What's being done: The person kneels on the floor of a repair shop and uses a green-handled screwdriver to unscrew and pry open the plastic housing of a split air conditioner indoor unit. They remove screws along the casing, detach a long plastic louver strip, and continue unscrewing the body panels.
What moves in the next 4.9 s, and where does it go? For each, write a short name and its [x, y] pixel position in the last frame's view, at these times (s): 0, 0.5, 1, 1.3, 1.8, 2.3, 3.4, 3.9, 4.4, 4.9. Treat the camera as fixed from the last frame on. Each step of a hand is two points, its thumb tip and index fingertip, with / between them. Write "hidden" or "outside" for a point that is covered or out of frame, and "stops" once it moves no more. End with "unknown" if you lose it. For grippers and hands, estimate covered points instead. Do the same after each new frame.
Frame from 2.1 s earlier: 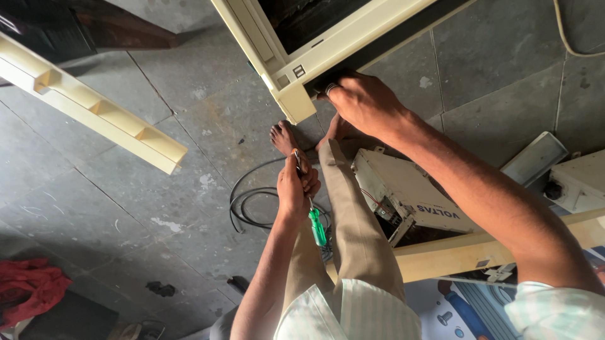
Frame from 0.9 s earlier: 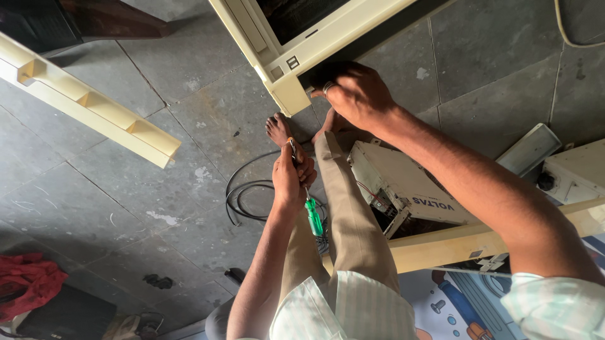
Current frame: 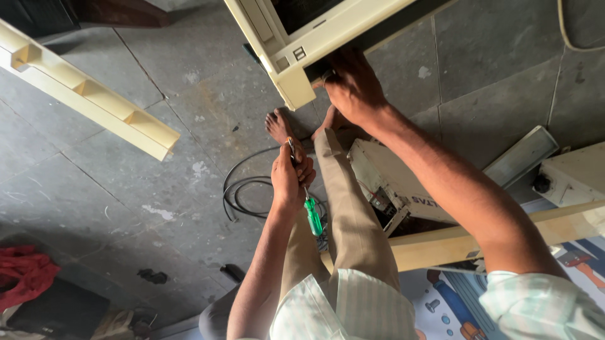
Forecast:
green-handled screwdriver: [310, 206] [312, 206] [310, 216] [327, 215] [494, 219] outside outside hidden hidden hidden
left hand: [287, 141]/[296, 160] [289, 143]/[298, 160] [282, 146]/[293, 170] [286, 132]/[302, 156] [474, 128]/[503, 137] outside unknown
right hand: [327, 79]/[317, 77] [323, 80]/[319, 76] [322, 71]/[304, 62] [315, 140]/[326, 121] [490, 248]/[474, 210] outside outside unknown

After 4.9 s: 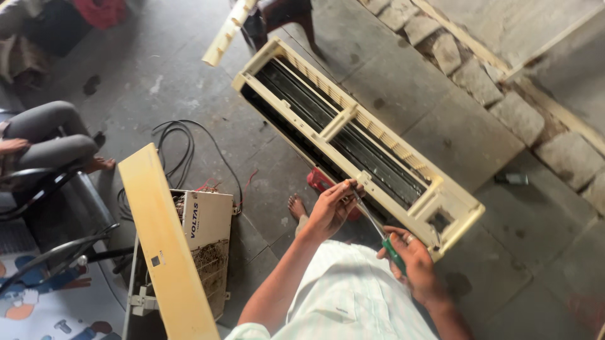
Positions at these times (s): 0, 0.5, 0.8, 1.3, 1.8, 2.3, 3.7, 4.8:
green-handled screwdriver: [383, 236] [388, 250] [401, 269] [395, 267] [366, 241] [340, 281] [352, 323] [356, 216]
left hand: [343, 185]/[354, 182] [363, 199]/[370, 201] [376, 214]/[383, 218] [371, 211]/[379, 218] [313, 221]/[327, 218] [285, 276]/[297, 265] [295, 299]/[309, 289] [312, 205]/[326, 190]
right hand: [393, 239]/[387, 231] [396, 262]/[395, 254] [395, 279]/[408, 276] [398, 276]/[401, 268] [373, 250]/[372, 236] [347, 289]/[342, 274] [360, 339]/[360, 325] [365, 229]/[362, 222]

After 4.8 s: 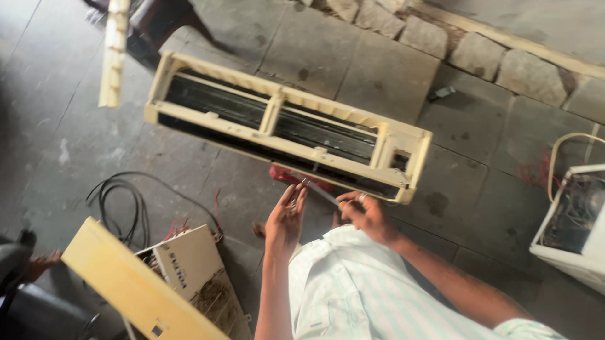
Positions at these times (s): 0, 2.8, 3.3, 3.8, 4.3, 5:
green-handled screwdriver: [331, 197] [62, 71] outside outside [125, 174] [155, 146]
long cream plastic louver strip: [115, 47] [115, 32] [47, 13] [68, 93] [180, 87] [274, 108]
left hand: [289, 207]/[295, 187] [68, 40]/[73, 56] outside outside [109, 139]/[118, 140] [136, 98]/[141, 117]
right hand: [344, 205]/[338, 200] [163, 129]/[177, 130] [56, 36]/[73, 44] outside [102, 83]/[114, 78] [281, 112]/[282, 105]

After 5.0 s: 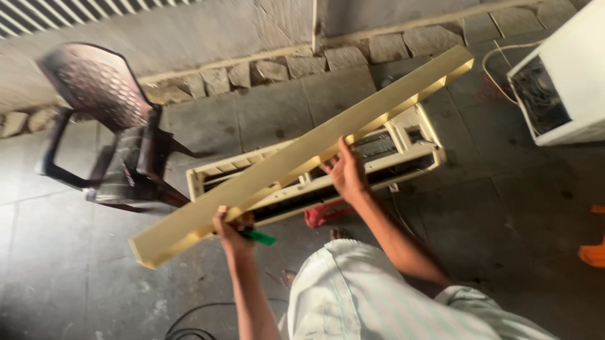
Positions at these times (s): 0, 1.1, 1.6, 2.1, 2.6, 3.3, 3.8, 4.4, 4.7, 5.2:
green-handled screwdriver: [253, 235] [256, 234] [256, 270] [280, 292] [266, 294] [266, 276] [264, 251] [266, 249] [272, 292] [268, 281]
long cream plastic louver strip: [302, 158] [303, 177] [255, 217] [238, 270] [253, 248] [151, 272] [264, 197] [278, 198] [303, 163] [307, 171]
left hand: [220, 207]/[231, 220] [228, 200]/[237, 200] [215, 257]/[235, 245] [243, 281]/[261, 271] [232, 290]/[245, 279] [241, 245]/[235, 250] [289, 243]/[277, 247] [287, 246]/[274, 245] [248, 263]/[258, 271] [226, 263]/[249, 242]
right hand: [344, 139]/[337, 137] [345, 174]/[343, 173] [266, 242]/[258, 218] [240, 298]/[230, 271] [280, 233]/[279, 215] [323, 225]/[322, 215] [271, 243]/[261, 210] [278, 233]/[275, 221] [309, 153]/[309, 138] [344, 137]/[342, 137]

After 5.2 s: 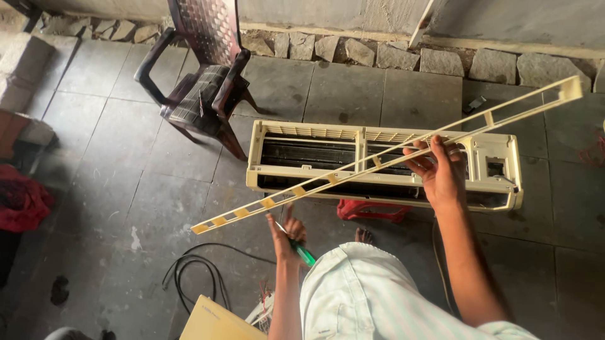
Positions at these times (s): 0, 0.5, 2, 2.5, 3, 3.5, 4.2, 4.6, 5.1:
green-handled screwdriver: [297, 247] [277, 234] [276, 234] [322, 245] [334, 248] [323, 235] [300, 187] [308, 194] [340, 225]
long cream plastic louver strip: [378, 161] [390, 159] [326, 182] [299, 205] [297, 205] [313, 206] [259, 200] [381, 123] [384, 167]
left hand: [267, 215]/[293, 205] [241, 203]/[252, 208] [243, 214]/[246, 215] [310, 219]/[311, 230] [317, 219]/[335, 209] [311, 215]/[313, 216] [287, 161]/[287, 153] [306, 157]/[305, 142] [364, 191]/[362, 180]
right hand: [437, 140]/[432, 140] [482, 145]/[486, 133] [384, 187]/[395, 169] [459, 165]/[459, 168] [469, 172]/[466, 175] [465, 173]/[468, 175] [317, 125]/[317, 104] [297, 157]/[297, 149] [378, 186]/[358, 182]

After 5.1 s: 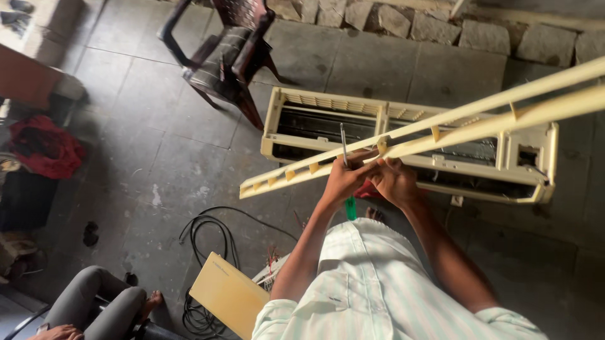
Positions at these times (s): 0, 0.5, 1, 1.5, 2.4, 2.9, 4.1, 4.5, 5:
green-handled screwdriver: [350, 194] [326, 210] [319, 229] [297, 215] [324, 216] [327, 236] [326, 231] [323, 226] [322, 228]
long cream plastic louver strip: [402, 140] [423, 160] [379, 206] [351, 193] [378, 192] [400, 210] [387, 211] [394, 206] [397, 205]
left hand: [378, 162]/[377, 151] [312, 170]/[320, 177] [314, 191]/[320, 193] [306, 182]/[306, 187] [324, 184]/[324, 200] [331, 206]/[334, 219] [333, 201]/[337, 214] [330, 197]/[335, 209] [328, 198]/[332, 208]
right hand: [394, 160]/[373, 154] [477, 170]/[451, 156] [441, 213]/[427, 207] [467, 197]/[462, 196] [457, 203]/[450, 214] [466, 213]/[466, 212] [439, 214]/[435, 233] [460, 205]/[450, 207] [468, 203]/[458, 206]

